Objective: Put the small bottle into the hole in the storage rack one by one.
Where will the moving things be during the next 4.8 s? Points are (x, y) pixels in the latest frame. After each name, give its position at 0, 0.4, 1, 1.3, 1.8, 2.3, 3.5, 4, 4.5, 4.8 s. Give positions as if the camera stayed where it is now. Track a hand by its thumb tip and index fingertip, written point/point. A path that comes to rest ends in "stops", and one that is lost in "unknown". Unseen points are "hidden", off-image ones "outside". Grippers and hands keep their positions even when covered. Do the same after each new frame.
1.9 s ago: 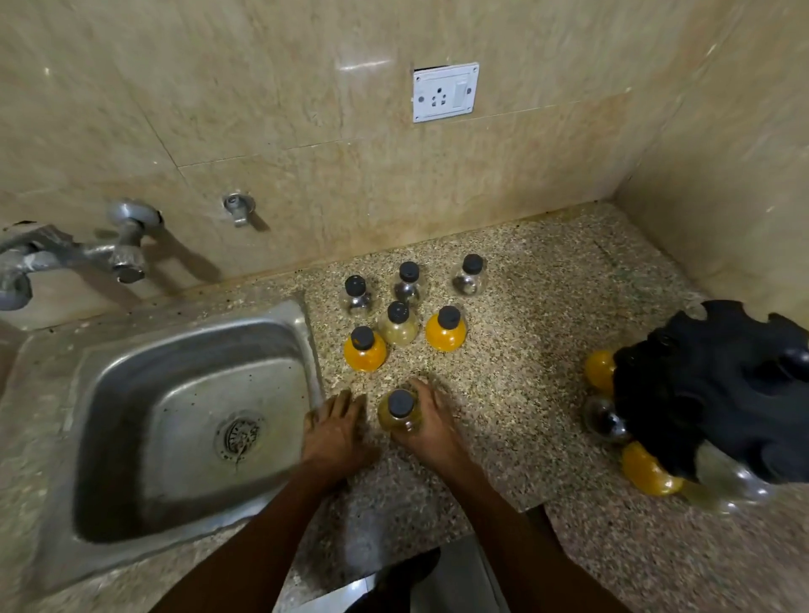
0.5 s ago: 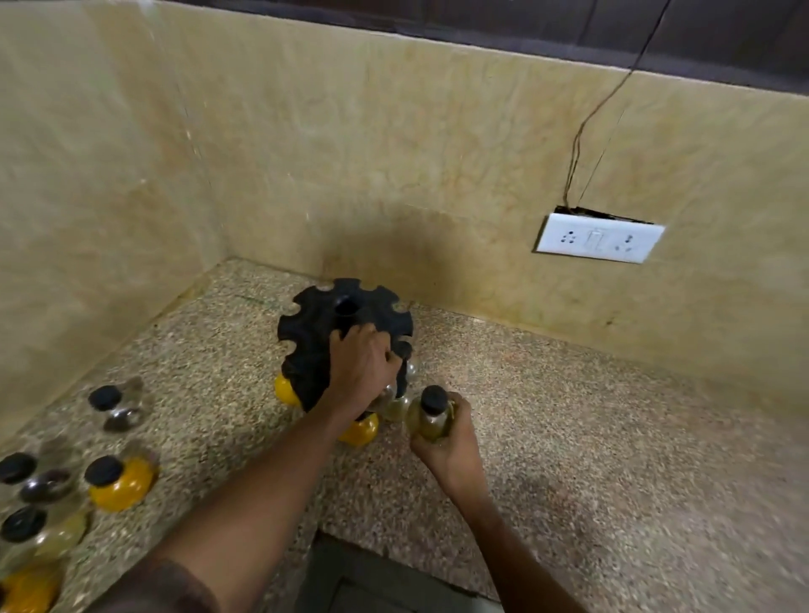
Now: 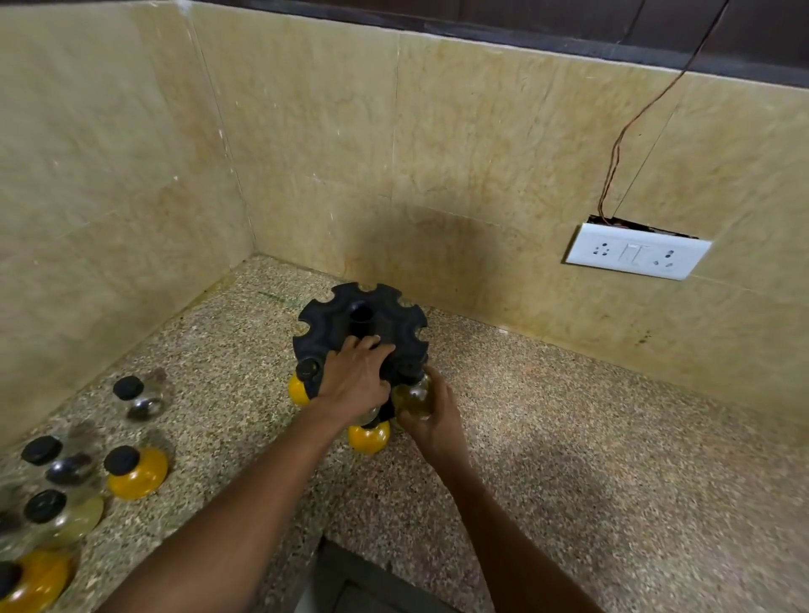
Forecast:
olive-yellow round bottle with black cap: (412, 394) (412, 394) (383, 391) stops
orange round bottle with black cap: (33, 581) (33, 581) (33, 581) (33, 581) (33, 581) (42, 580) (445, 425) (430, 384) (418, 373) (413, 374)
left hand: (385, 382)/(390, 342) (417, 381)/(389, 348) (334, 410)/(305, 377) (157, 576)/(108, 573) outside outside (423, 346)/(398, 329) (399, 361)/(397, 330) (402, 382)/(397, 335) (421, 376)/(395, 336)
right hand: (397, 409)/(424, 365) (393, 397)/(414, 359) (380, 446)/(400, 433) (282, 552)/(286, 551) outside/(66, 545) outside/(29, 548) (424, 448)/(453, 406) (411, 400)/(442, 359) (396, 385)/(424, 349) (394, 381)/(413, 345)

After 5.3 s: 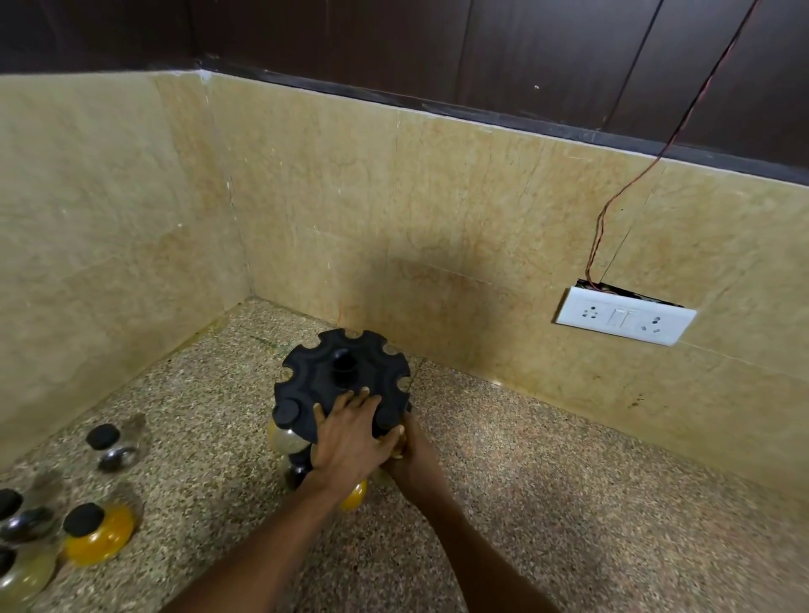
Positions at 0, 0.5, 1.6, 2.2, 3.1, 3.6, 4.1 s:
orange round bottle with black cap: (396, 439) (350, 453) stops
orange round bottle with black cap: (99, 531) (99, 531) (102, 536) (264, 530) (417, 456) (398, 439) (395, 437)
left hand: (399, 424)/(376, 394) (264, 462)/(245, 438) outside/(37, 598) (203, 562)/(174, 535) (376, 412)/(364, 406) (374, 418)/(363, 402) (398, 423)/(367, 394)
right hand: (369, 439)/(388, 398) (366, 514)/(365, 519) (62, 564)/(106, 514) (233, 561)/(263, 504) (393, 475)/(424, 435) (375, 453)/(402, 405) (366, 442)/(393, 403)

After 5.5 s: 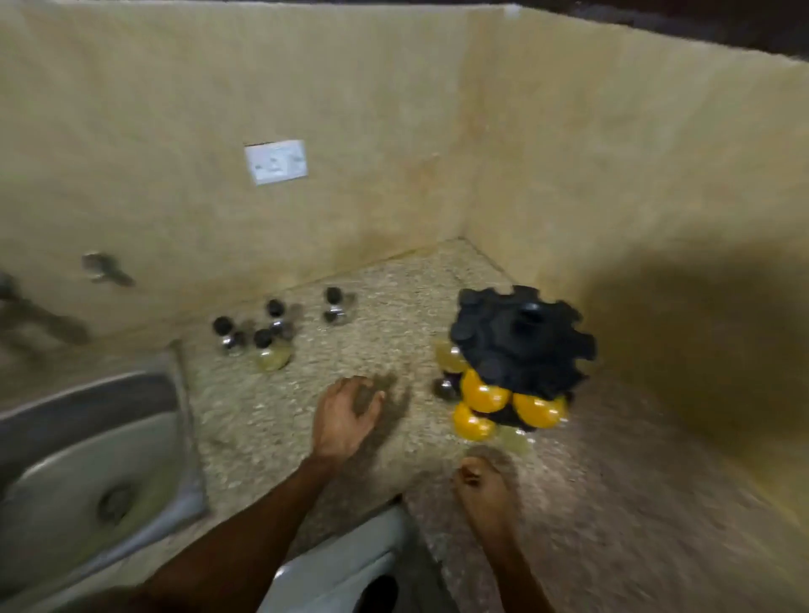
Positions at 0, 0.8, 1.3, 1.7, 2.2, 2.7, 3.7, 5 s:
black rotating storage rack: (521, 344) (521, 344) (521, 344) (521, 344) (505, 344) (506, 342) stops
pale yellow round bottle with black cap: (271, 350) (271, 350) (297, 367) (392, 412) (505, 475) (554, 426) (535, 397) hidden
left hand: (379, 393)/(369, 391) (267, 405)/(224, 375) (266, 408)/(225, 378) (322, 406)/(303, 377) (543, 373)/(542, 349) (523, 375)/(526, 354) (550, 395)/(534, 351) (326, 377)/(293, 338)
right hand: (449, 477)/(450, 478) (245, 361)/(282, 338) (269, 366)/(300, 356) (365, 409)/(400, 391) (470, 481)/(510, 455) (526, 432)/(568, 411) (503, 395)/(546, 372) (340, 347)/(350, 341)

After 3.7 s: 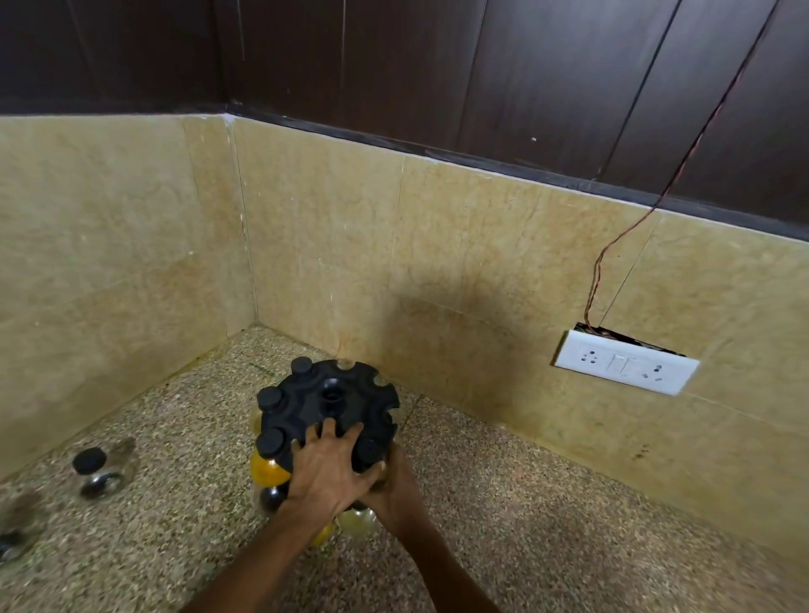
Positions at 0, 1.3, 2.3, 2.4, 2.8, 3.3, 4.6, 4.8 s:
pale yellow round bottle with black cap: (373, 465) hidden (358, 477) stops
clear round bottle with black cap: (97, 474) (97, 474) (192, 519) (204, 533) (311, 561) (412, 509) (373, 462) (372, 460)
left hand: (381, 462)/(356, 421) (118, 573)/(43, 545) (147, 569)/(102, 535) (169, 570)/(132, 534) (274, 466)/(262, 424) (368, 439)/(357, 436) (379, 468)/(351, 435) (377, 462)/(351, 434)
right hand: (343, 481)/(374, 436) (129, 520)/(146, 503) (157, 546)/(194, 501) (173, 558)/(204, 524) (283, 598)/(318, 522) (387, 531)/(420, 485) (349, 476)/(378, 436) (349, 479)/(379, 439)

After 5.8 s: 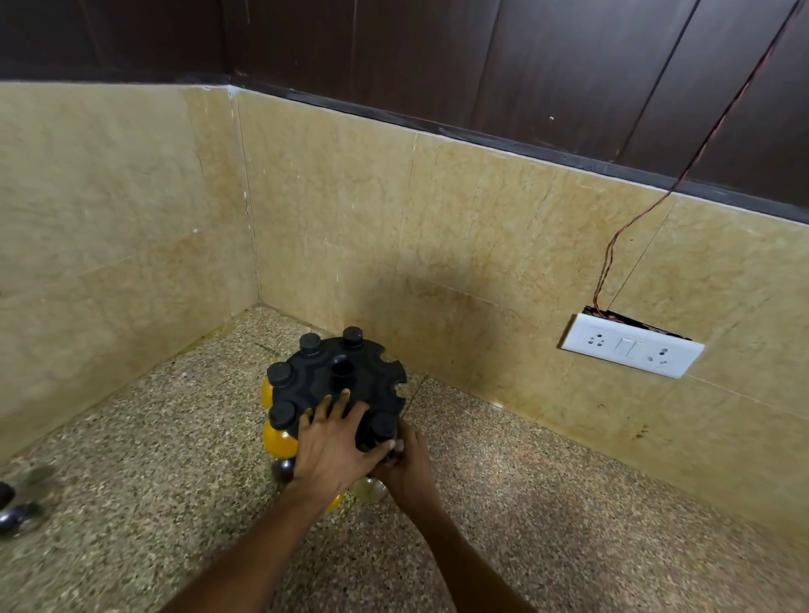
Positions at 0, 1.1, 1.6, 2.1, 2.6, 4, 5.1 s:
clear round bottle with black cap: (13, 513) (13, 513) (13, 513) (13, 513) (13, 513) (343, 531) (377, 448)
left hand: (391, 443)/(361, 411) (363, 443)/(341, 408) (193, 485)/(207, 455) (76, 564)/(5, 554) (81, 580)/outside (349, 420)/(339, 411) (366, 447)/(359, 401)
right hand: (361, 460)/(385, 417) (383, 507)/(389, 497) (295, 541)/(287, 536) (148, 554)/(136, 553) outside/(28, 481) (316, 561)/(349, 506) (344, 470)/(377, 424)

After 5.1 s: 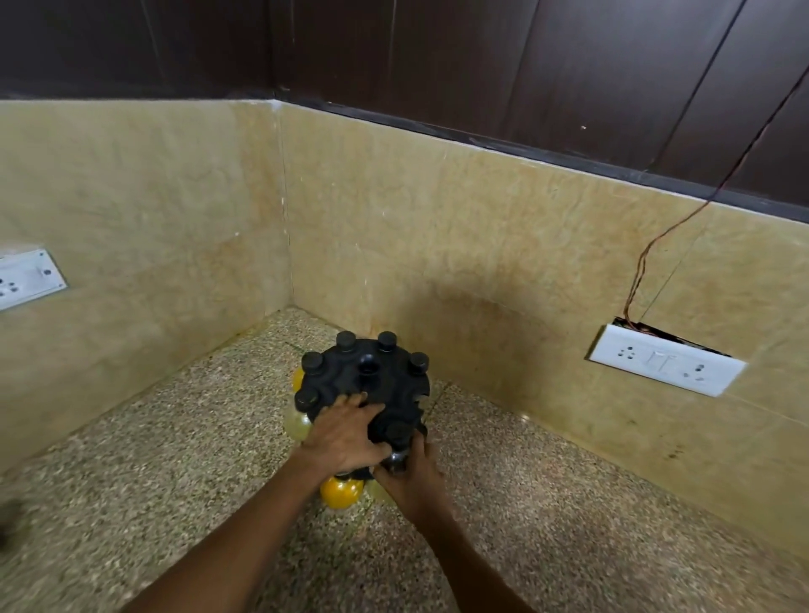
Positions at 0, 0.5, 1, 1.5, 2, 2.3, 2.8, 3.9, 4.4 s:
clear round bottle with black cap: (398, 447) (394, 434) (373, 450) (373, 450) (373, 450) (373, 450) (373, 450) (373, 450) hidden
clear round bottle with black cap: outside outside outside outside outside outside (191, 493) (420, 441) (404, 435)
left hand: (388, 445)/(383, 400) (398, 436)/(381, 404) (290, 459)/(267, 435) (13, 611)/outside outside outside (77, 566)/(25, 553) (384, 421)/(388, 395) (408, 441)/(383, 399)
right hand: (365, 467)/(399, 424) (367, 455)/(399, 419) (342, 532)/(347, 532) (156, 588)/(158, 584) outside/(4, 515) outside (164, 525)/(196, 482) (398, 464)/(427, 426) (379, 456)/(415, 418)

